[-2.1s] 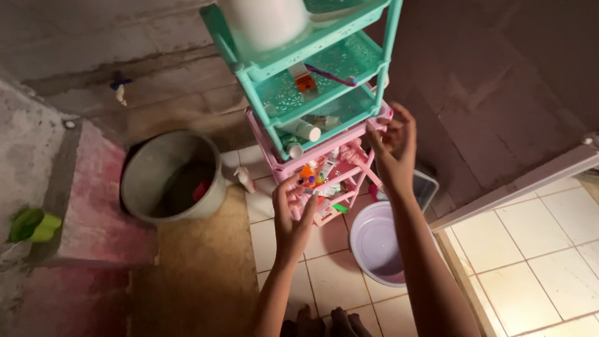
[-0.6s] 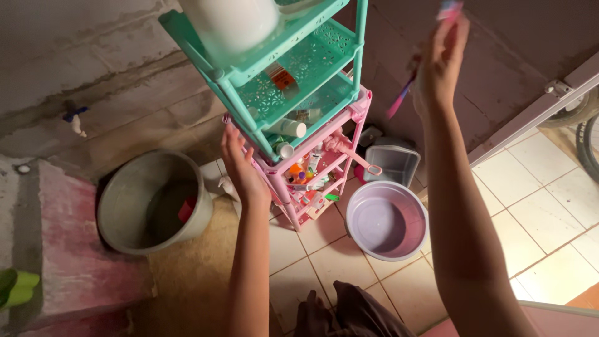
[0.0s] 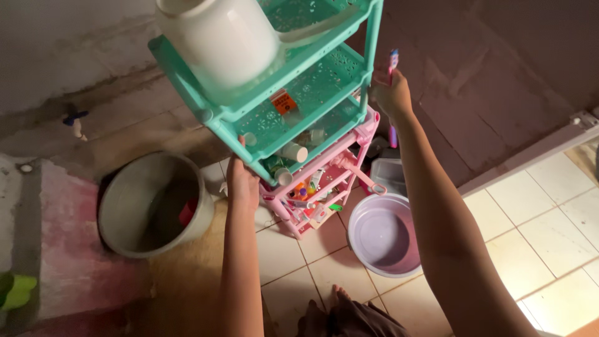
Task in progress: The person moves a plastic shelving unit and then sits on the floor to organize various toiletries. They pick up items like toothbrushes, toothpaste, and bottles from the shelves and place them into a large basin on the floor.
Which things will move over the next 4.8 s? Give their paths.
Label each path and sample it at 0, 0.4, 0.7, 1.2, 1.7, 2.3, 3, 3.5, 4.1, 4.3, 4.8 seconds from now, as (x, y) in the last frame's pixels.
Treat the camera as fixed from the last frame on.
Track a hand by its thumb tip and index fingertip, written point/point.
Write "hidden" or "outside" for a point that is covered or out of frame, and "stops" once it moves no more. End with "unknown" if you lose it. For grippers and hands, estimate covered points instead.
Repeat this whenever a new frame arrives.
teal plastic shelf rack: (281, 94) (280, 88) (277, 84) (280, 81) (277, 84) (266, 86) stops
pink and purple toothbrush: (392, 95) (381, 95) (374, 92) (378, 85) (378, 88) (385, 109) (369, 182) (355, 184) (373, 169) (372, 162) (360, 160)
pink bath sponge with handle: (356, 169) (356, 169) (356, 169) (356, 169) (356, 169) (356, 169) (356, 169) (356, 169) (352, 155) (351, 158) (344, 161)
left hand: (238, 147)/(245, 135) (240, 139)/(246, 131) (241, 134)/(241, 134) (246, 130)/(244, 133) (243, 131)/(240, 132) (236, 158)/(244, 146) (311, 194)/(303, 187) (316, 176)/(308, 174) (317, 193)/(311, 189) (326, 194)/(320, 191) (332, 186)/(327, 184)
right hand: (374, 89)/(375, 73) (360, 85)/(362, 75) (361, 78)/(361, 69) (366, 74)/(369, 69) (365, 80)/(370, 74) (375, 94)/(376, 86) (364, 172)/(363, 165) (349, 182)/(347, 172) (369, 169)/(369, 164) (368, 161)/(368, 159) (351, 164)/(355, 160)

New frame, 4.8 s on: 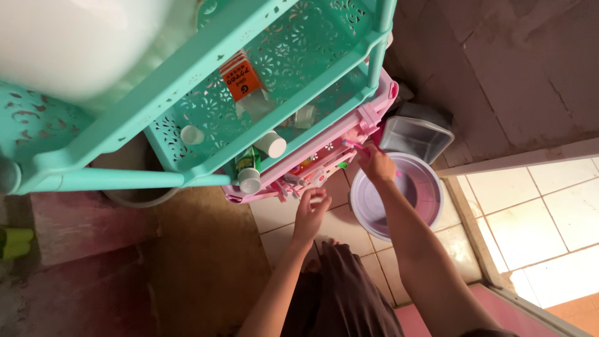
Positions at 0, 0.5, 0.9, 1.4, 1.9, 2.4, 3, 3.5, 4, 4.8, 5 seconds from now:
pink and purple toothbrush: (371, 157) (362, 163) (372, 199) (402, 271) (405, 283) (397, 277) (396, 268) (365, 238) (298, 201) (260, 228) (263, 227)
pink bath sponge with handle: (354, 140) (345, 145) (347, 154) (382, 196) (399, 226) (389, 241) (392, 208) (383, 184) stops
left hand: (329, 199)/(325, 192) (340, 163)/(335, 157) (344, 175)/(337, 166) (355, 223)/(348, 212) (359, 235)/(353, 224) (363, 236)/(358, 226) (358, 221)/(353, 213) (343, 213)/(337, 205) (302, 209)/(306, 217) (269, 244)/(270, 238) (271, 243)/(272, 236)
right hand: (360, 157)/(365, 151) (347, 169)/(361, 156) (355, 205)/(369, 190) (379, 273)/(395, 267) (392, 280)/(390, 274) (388, 269)/(385, 268) (385, 253)/(388, 257) (361, 226)/(360, 224) (307, 197)/(301, 196) (269, 177)/(275, 171) (258, 169)/(264, 164)

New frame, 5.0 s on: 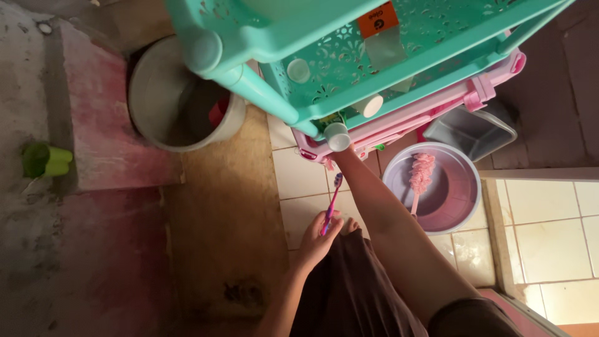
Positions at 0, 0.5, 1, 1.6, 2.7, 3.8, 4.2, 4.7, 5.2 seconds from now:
pink and purple toothbrush: (332, 204) (331, 204) (336, 201) (366, 194) (459, 214) (438, 224) (444, 224) (441, 220) (450, 194)
bunch of toothbrushes and toothpaste: hidden hidden hidden (406, 190) (464, 234) (449, 247) (447, 245) (459, 254) (454, 209)
left hand: (341, 222)/(339, 215) (341, 219)/(340, 212) (347, 218)/(345, 210) (381, 215)/(368, 221) (470, 252)/(447, 245) (453, 267)/(429, 252) (455, 264)/(429, 246) (447, 247)/(430, 239) (457, 212)/(448, 204)
right hand: (314, 140)/(320, 136) (306, 139)/(310, 135) (311, 144)/(314, 140) (415, 180)/(398, 176) (476, 254)/(466, 242) (476, 266)/(439, 261) (466, 259)/(445, 254) (477, 256)/(464, 249) (466, 206)/(454, 203)

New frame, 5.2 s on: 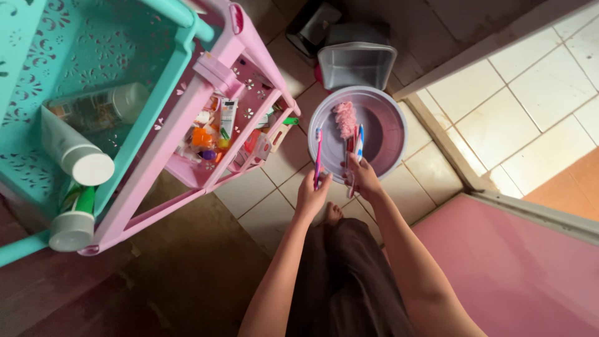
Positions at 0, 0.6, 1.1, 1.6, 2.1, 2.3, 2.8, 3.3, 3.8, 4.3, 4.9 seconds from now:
pink and purple toothbrush: (317, 159) (310, 148) (314, 142) (307, 143) (299, 152) (296, 157) (294, 159) (296, 154) (294, 159) (288, 161) (298, 170)
bunch of toothbrushes and toothpaste: (355, 157) (346, 149) (331, 148) (331, 146) (319, 136) (319, 142) (320, 144) (320, 147) (305, 172) (305, 172) (317, 148)
left hand: (330, 175)/(323, 169) (311, 165)/(314, 166) (315, 158)/(319, 157) (309, 156)/(311, 156) (300, 160)/(303, 159) (297, 163)/(301, 159) (296, 165)/(299, 161) (296, 166)/(300, 159) (298, 166)/(299, 165) (292, 169)/(293, 166) (301, 183)/(298, 172)
right hand: (352, 154)/(346, 155) (341, 148)/(337, 148) (324, 150)/(319, 154) (322, 147)/(322, 152) (313, 148)/(326, 132) (316, 154)/(322, 134) (316, 158)/(321, 141) (315, 150)/(322, 141) (292, 148)/(288, 141) (315, 130)/(316, 125) (314, 148)/(326, 141)

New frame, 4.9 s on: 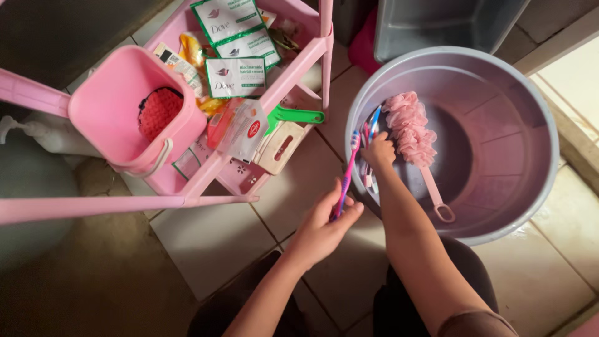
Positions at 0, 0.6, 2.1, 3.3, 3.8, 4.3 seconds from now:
pink and purple toothbrush: (348, 174) (364, 157) (376, 143) (325, 188) (322, 181) (321, 174)
bunch of toothbrushes and toothpaste: (371, 145) (414, 156) (402, 194) stops
left hand: (359, 207)/(346, 183) (379, 181)/(370, 175) (389, 171)/(383, 157) (338, 203)/(342, 191) (333, 197)/(339, 185) (334, 194)/(335, 189)
right hand: (360, 151)/(383, 139) (389, 148)/(396, 147) (428, 180)/(433, 159) unknown

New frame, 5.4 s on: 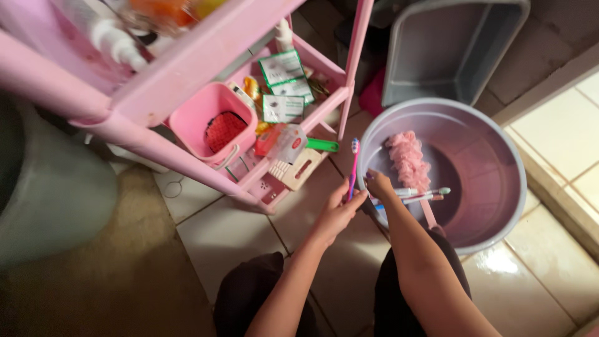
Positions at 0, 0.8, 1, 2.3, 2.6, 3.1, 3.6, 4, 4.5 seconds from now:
pink and purple toothbrush: (353, 172) (351, 163) (348, 165) outside (280, 31) (336, 167) (332, 171) (318, 157) (249, 155)
clear spray bottle with white top: outside outside outside outside outside (393, 167) (393, 184) (388, 199) (388, 199)
left hand: (366, 193)/(365, 186) (361, 185)/(357, 172) (358, 184)/(355, 171) (248, 90)/(247, 60) (289, 107)/(285, 75) (332, 195)/(333, 182) (328, 203)/(329, 188) (320, 198)/(320, 179) (259, 211)/(260, 183)
right hand: (360, 177)/(366, 172) (369, 173)/(377, 158) (379, 148)/(384, 140) outside (443, 4)/outside (389, 171)/(396, 157) (386, 191)/(388, 172) (412, 98)/(425, 85) (140, 54)/outside

